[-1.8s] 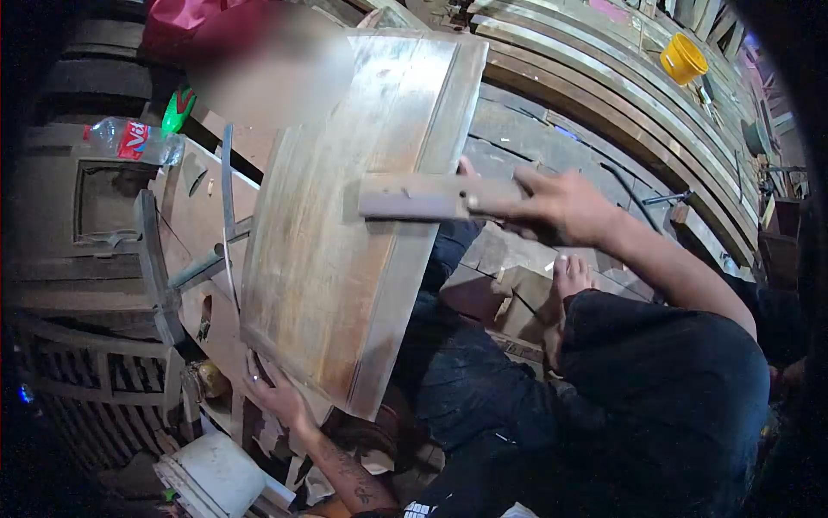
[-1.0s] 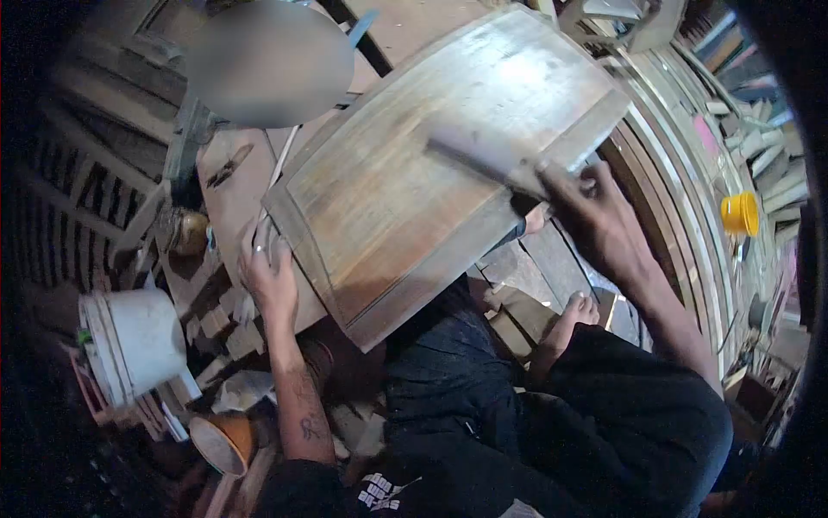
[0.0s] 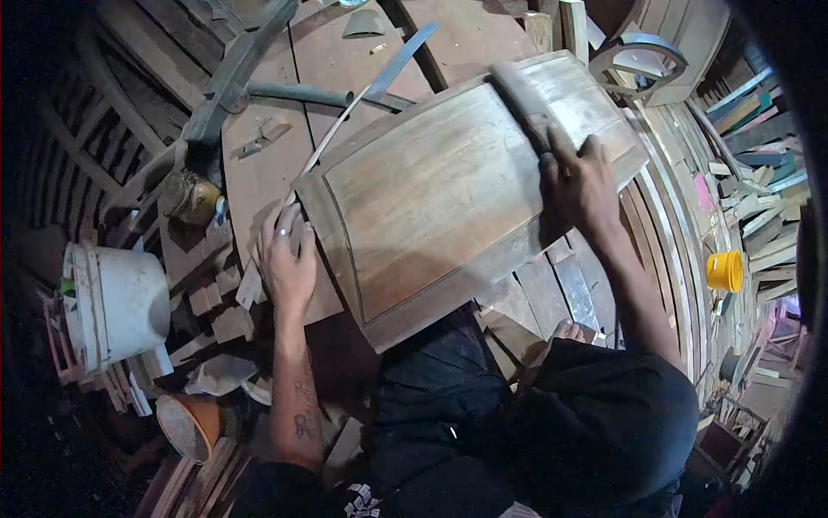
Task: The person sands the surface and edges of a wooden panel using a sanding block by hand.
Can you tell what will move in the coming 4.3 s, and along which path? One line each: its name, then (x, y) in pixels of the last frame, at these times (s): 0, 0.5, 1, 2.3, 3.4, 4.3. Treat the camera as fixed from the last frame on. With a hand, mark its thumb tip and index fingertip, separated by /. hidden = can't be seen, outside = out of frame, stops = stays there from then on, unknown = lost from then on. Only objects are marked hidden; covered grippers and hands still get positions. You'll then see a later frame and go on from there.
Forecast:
long wooden sanding block: (533, 114) (560, 116) (523, 137) (522, 141) (477, 272) (568, 196)
right hand: (541, 176)/(535, 136) (562, 171)/(563, 138) (547, 211)/(530, 167) (555, 200)/(541, 159) (560, 281)/(531, 258) (594, 250)/(588, 219)

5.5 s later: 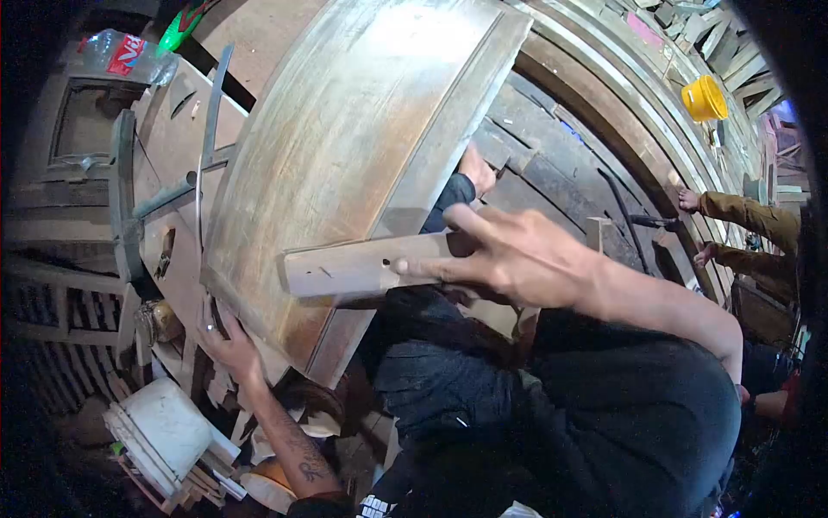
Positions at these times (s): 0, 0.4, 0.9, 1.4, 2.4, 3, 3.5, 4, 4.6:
long wooden sanding block: (378, 265) (363, 216) (310, 240) (298, 248) (288, 222) (382, 45) (408, 17) outside (387, 23)
right hand: (484, 242)/(419, 242) (452, 198)/(405, 193) (393, 198)/(330, 196) (381, 205)/(326, 212) (365, 195)/(315, 187) (416, 86)/(393, 57) (437, 75)/(417, 43) (433, 58)/(422, 29) (415, 87)/(391, 51)

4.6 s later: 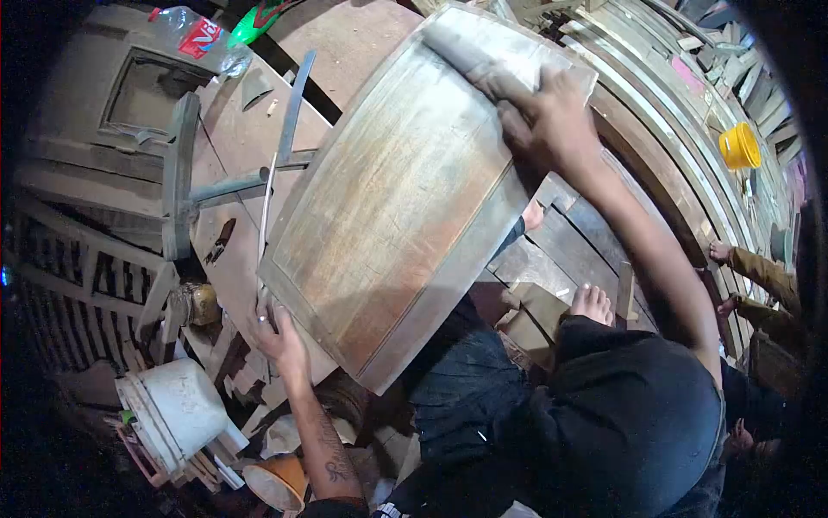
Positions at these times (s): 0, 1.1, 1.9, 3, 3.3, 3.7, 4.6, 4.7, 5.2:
long wooden sanding block: (479, 65) (398, 289) (484, 74) (467, 259) (582, 109) (566, 107) (507, 161) (538, 71) (548, 84)
right hand: (497, 128)/(480, 91) (485, 265)/(433, 260) (511, 149)/(483, 120) (554, 270)/(515, 253) (577, 213)/(554, 179) (588, 191)/(568, 151) (570, 216)/(538, 181) (579, 165)/(561, 126) (578, 150)/(561, 113)

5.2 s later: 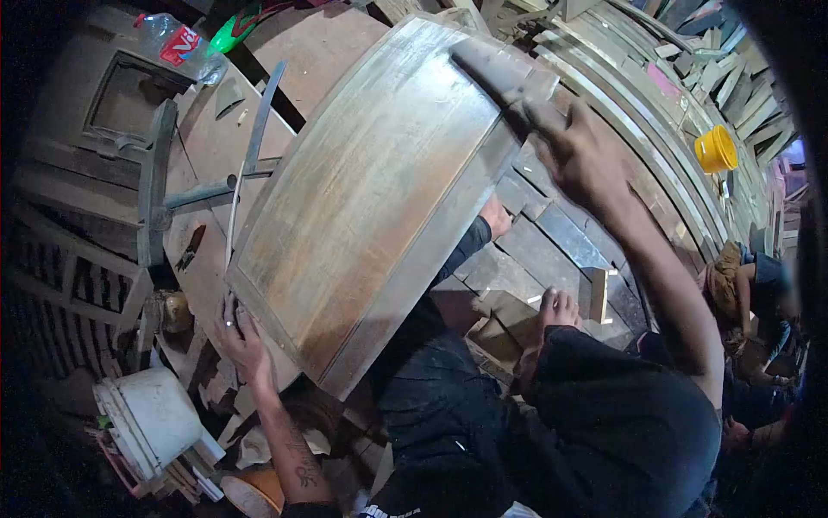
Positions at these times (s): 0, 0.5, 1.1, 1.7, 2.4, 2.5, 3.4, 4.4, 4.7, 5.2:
wooden panel: (382, 194) (385, 198) (410, 180) (409, 185) (406, 184) (406, 186) (401, 189) (401, 216) (436, 233) (423, 136)
long wooden sanding block: (505, 88) (503, 95) (450, 226) (455, 173) (449, 187) (416, 264) (444, 242) (500, 206) (535, 156) (689, 103)
left hand: (241, 311)/(230, 296) (289, 324)/(250, 281) (350, 243)/(337, 186) (340, 236)/(321, 186) (338, 241)/(314, 183) (340, 244)/(314, 189) (344, 248)/(329, 190) (329, 285)/(270, 248) (385, 325)/(357, 304) (384, 214)/(353, 210)
right hand: (536, 153)/(517, 117) (540, 162)/(519, 129) (525, 235)/(486, 213) (509, 211)/(479, 180) (505, 224)/(481, 187) (491, 269)/(453, 246) (520, 268)/(485, 240) (481, 287)/(487, 226) (527, 238)/(539, 194) (655, 143)/(644, 132)

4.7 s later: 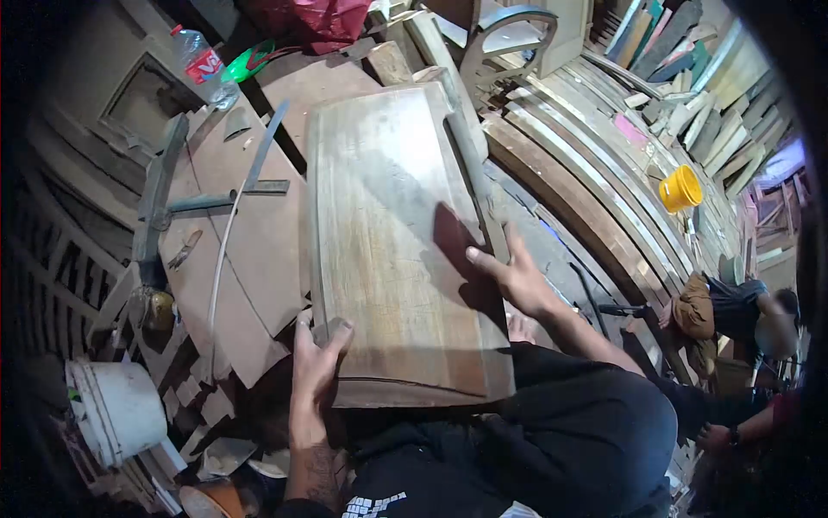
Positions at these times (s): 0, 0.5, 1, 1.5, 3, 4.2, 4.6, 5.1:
wooden panel: (395, 246) (390, 170) (383, 164) (375, 149) (386, 150) (377, 145) (373, 153) (368, 150)
long wooden sanding block: (476, 188) (610, 132) (550, 187) (511, 188) (449, 206) (426, 239) (465, 200) (493, 167)
left hand: (349, 322)/(327, 308) (355, 227)/(331, 227) (349, 255)/(350, 241) (394, 250)/(391, 197) (345, 229)/(339, 192) (345, 216)/(339, 178) stops
right hand: (467, 250)/(482, 220) (577, 169)/(573, 164) (536, 227)/(542, 220) (526, 241)/(535, 201) (480, 246)/(468, 208) (482, 267)/(464, 241) (500, 248)/(488, 219) (509, 224)/(503, 186)

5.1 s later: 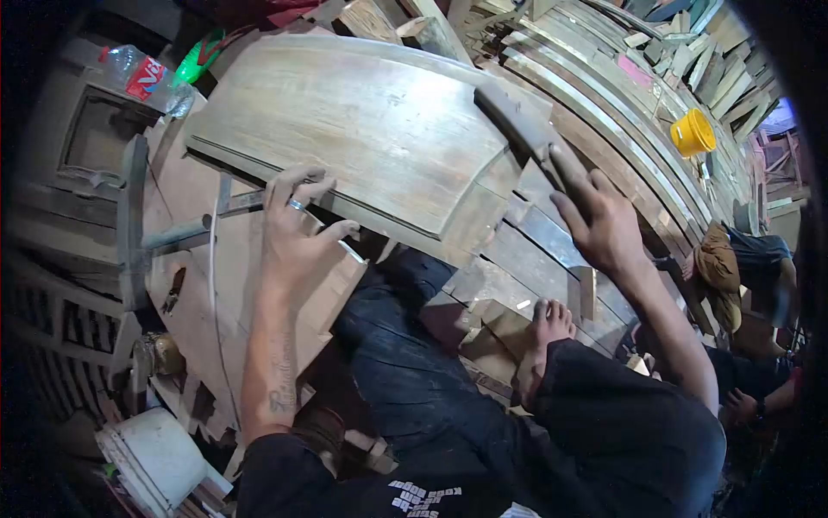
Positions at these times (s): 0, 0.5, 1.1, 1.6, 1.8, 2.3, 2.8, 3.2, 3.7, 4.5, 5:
long wooden sanding block: (530, 140) (469, 222) (530, 131) (489, 214) (522, 146) (522, 128) (445, 229) (446, 222) (498, 128) (518, 123) (473, 200)
right hand: (555, 211)/(545, 165) (542, 253)/(510, 219) (557, 204)/(549, 156) (550, 254)/(524, 216) (560, 222)/(541, 180) (551, 201)/(540, 158) (520, 255)/(491, 218) (515, 259)/(485, 223) (539, 195)/(527, 159) (547, 198)/(540, 171) (530, 260)/(503, 225)

